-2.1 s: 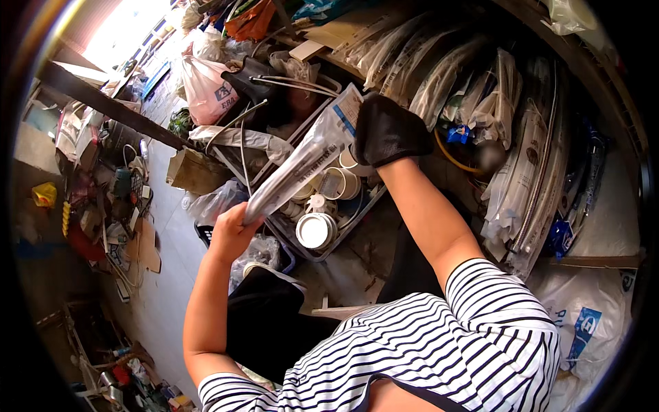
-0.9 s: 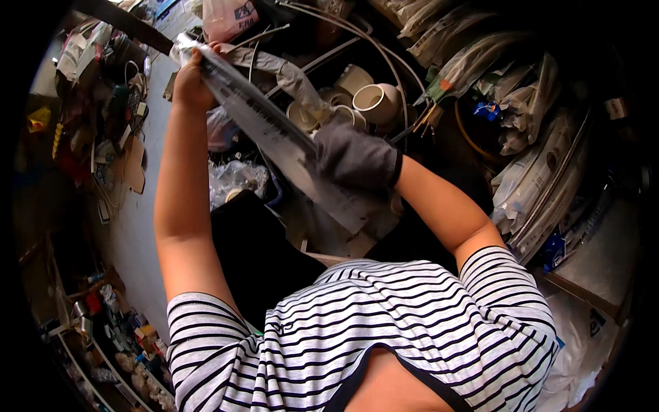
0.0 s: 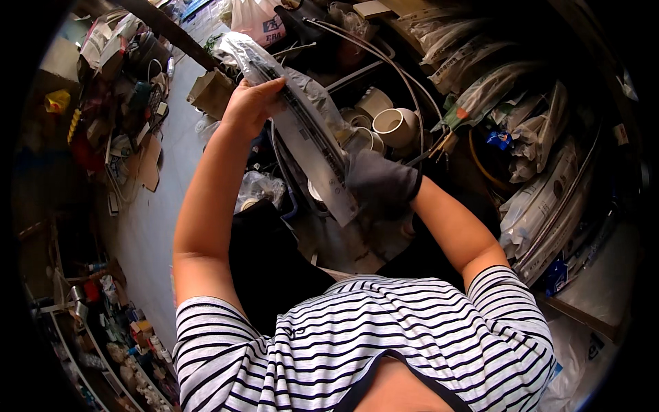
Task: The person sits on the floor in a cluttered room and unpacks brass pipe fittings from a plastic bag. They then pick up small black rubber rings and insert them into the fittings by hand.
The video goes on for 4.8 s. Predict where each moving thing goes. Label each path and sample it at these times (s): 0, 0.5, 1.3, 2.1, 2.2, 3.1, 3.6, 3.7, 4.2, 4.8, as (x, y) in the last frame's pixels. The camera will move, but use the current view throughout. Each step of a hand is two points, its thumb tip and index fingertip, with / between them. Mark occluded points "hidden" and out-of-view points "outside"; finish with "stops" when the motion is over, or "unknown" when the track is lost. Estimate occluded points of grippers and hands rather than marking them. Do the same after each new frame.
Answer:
long clear printed hose package: (293, 122) (312, 87) (277, 101) (276, 82) (270, 85) (276, 112) (292, 129) (296, 112) (383, 90) (367, 95)
dark gray cloth: (381, 183) (369, 138) (398, 163) (377, 160) (385, 161) (364, 163) (374, 162) (374, 131) (398, 117) (387, 134)
left hand: (280, 78)/(276, 72) (329, 92)/(317, 80) (248, 67)/(248, 62) (272, 68)/(266, 61) (262, 67)/(258, 60) (256, 89)/(253, 79) (294, 107)/(290, 84) (312, 123)/(312, 98) (333, 164)/(334, 152) (302, 172)/(304, 162)
right hand: (351, 175)/(350, 168) (338, 128)/(335, 123) (374, 179)/(365, 172) (347, 158)/(348, 150) (354, 167)/(357, 161) (331, 167)/(321, 154) (343, 157)/(345, 155) (349, 146)/(349, 137) (378, 117)/(384, 106) (365, 123)/(365, 114)

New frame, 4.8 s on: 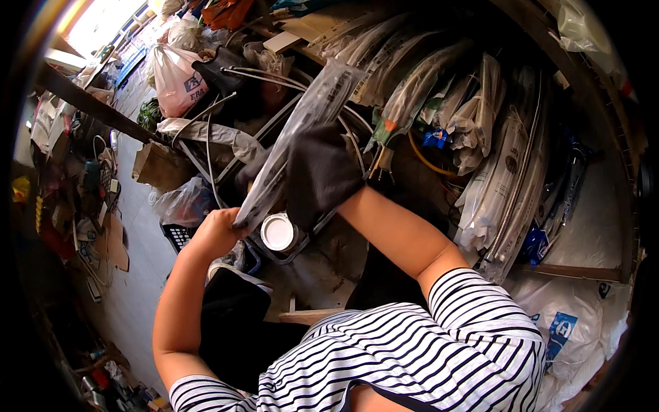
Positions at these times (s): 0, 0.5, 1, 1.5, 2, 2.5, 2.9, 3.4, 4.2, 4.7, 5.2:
long clear printed hose package: (291, 139) (302, 143) (285, 144) (279, 151) (285, 148) (317, 108) (343, 23) outside hidden hidden hidden
dark gray cloth: (319, 173) (369, 126) (312, 174) (348, 135) (295, 198) (351, 141) (354, 127) (340, 141) (318, 127) (320, 159) (330, 136)
left hand: (250, 232)/(249, 222) (232, 244)/(234, 235) (241, 240)/(242, 228) (252, 240)/(253, 222) (254, 241)/(258, 225) (251, 219)/(244, 203) (261, 109)/(258, 85) (361, 11)/(355, 0) (273, 150)/(271, 145) (266, 178)/(266, 179) (278, 166)/(262, 166)
right hand: (295, 169)/(293, 160) (340, 105)/(343, 94) (296, 166)/(296, 158) (317, 124)/(323, 114) (276, 206)/(275, 198) (336, 113)/(330, 112) (333, 107)/(337, 116) (316, 144)/(322, 135) (307, 145)/(289, 126) (301, 158)/(299, 152) (304, 141)/(302, 130)

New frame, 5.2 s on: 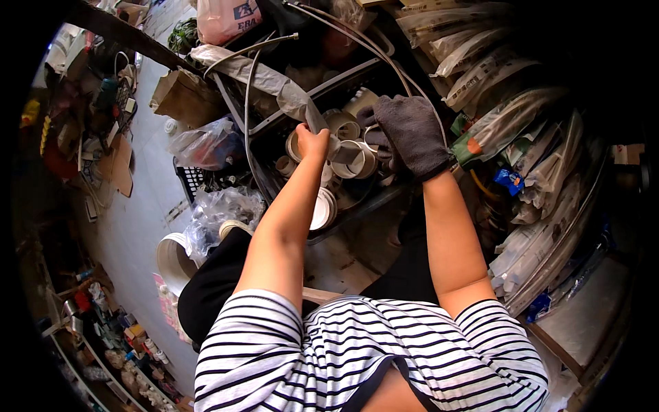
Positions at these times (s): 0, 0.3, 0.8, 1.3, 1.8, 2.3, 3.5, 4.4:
dark gray cloth: (410, 136) (399, 133) (399, 150) (379, 156) (384, 142) (374, 146) (303, 213) (290, 148)
crumpled whitish plastic sleeve: (276, 87) (274, 113) (274, 150) stops
left hand: (323, 130)/(303, 124) (297, 135)/(291, 123) (262, 180)/(254, 167) (237, 168)/(234, 173) (244, 163)/(239, 155) (275, 197)/(270, 199) (276, 156)/(270, 146) (206, 147)/(215, 141)
right hand: (377, 129)/(378, 115) (372, 134)/(378, 114) (378, 155)/(379, 136) (351, 167)/(347, 145) (355, 135)/(351, 121) (343, 147)/(344, 128) (255, 198)/(257, 185) (270, 150)/(280, 139)

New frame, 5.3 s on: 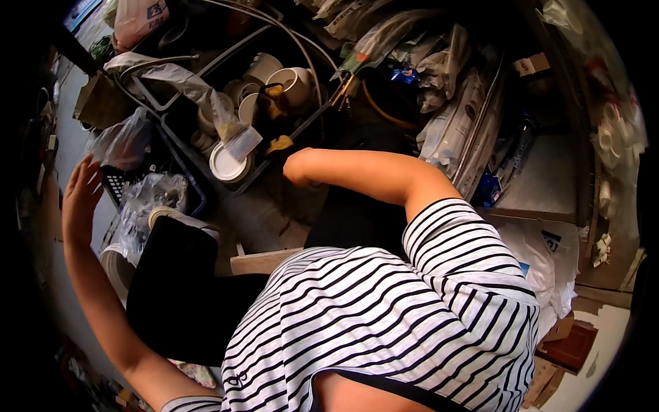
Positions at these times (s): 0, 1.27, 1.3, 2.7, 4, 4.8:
bundle of brass-tipped hoses in green and clear wrap: (366, 53) hidden hidden (306, 73) (318, 77) (344, 78)
small clear zip bag: hidden hidden hidden (112, 181) (225, 157) (225, 157)
left hand: (81, 168)/(89, 156) (65, 309)/(70, 314) (67, 304)/(71, 306) (149, 197)/(149, 189) (214, 147)/(209, 138) (243, 151)/(237, 143)
right hand: (298, 177)/(290, 172) (334, 91)/(317, 85) (339, 91)/(322, 86) (265, 84)/(267, 88) (283, 97)/(282, 94) (296, 107)/(289, 106)

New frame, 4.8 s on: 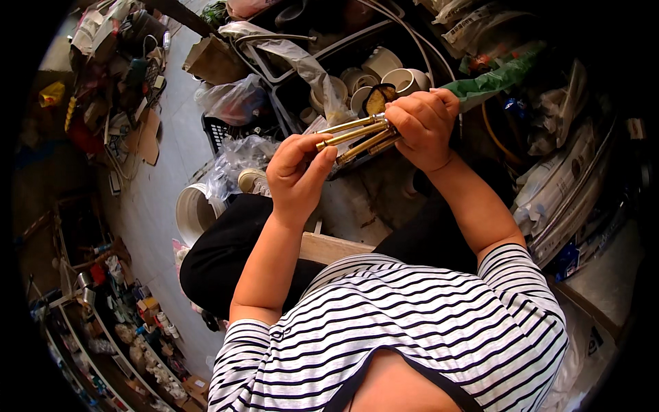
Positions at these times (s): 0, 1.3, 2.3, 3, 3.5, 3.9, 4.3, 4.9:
bundle of brass-tipped hoses in green and clear wrap: (438, 106) (412, 113) (410, 113) (408, 101) (410, 101) (415, 91) (412, 100) (401, 112)
left hand: (334, 150)/(329, 140) (315, 169)/(315, 165) (312, 168)/(311, 156) (334, 204)/(333, 200) (338, 178)/(333, 167) (310, 201)/(311, 194) (341, 173)/(340, 175) (327, 195)/(336, 208)
right hand: (398, 117)/(390, 116) (381, 132)/(375, 133) (383, 135)/(380, 134) (373, 119)/(366, 114) (376, 118)/(370, 113) (384, 107)/(376, 101) (381, 116)/(373, 110) (372, 132)/(365, 124)

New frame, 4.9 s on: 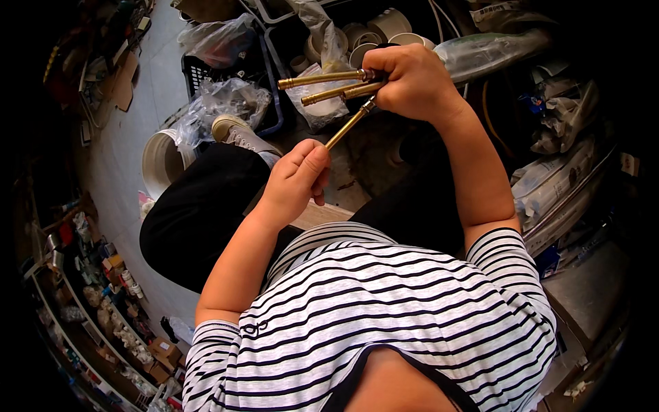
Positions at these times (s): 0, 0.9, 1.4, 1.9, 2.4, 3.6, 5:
bundle of brass-tipped hoses in green and clear wrap: (424, 70) (432, 64) (433, 63) (428, 69) (424, 78) (433, 80) (422, 86)
left hand: (322, 148)/(328, 164) (313, 185)/(317, 196) (324, 120)/(324, 111) (365, 107)/(362, 90) (347, 126)/(346, 107) (374, 126)/(367, 112) (307, 104)/(300, 104)
right hand: (385, 85)/(379, 74) (397, 74)/(389, 66) (396, 76)/(386, 67) (396, 91)/(379, 74) (391, 117)/(377, 85) (406, 124)/(398, 91) (387, 118)/(381, 96)

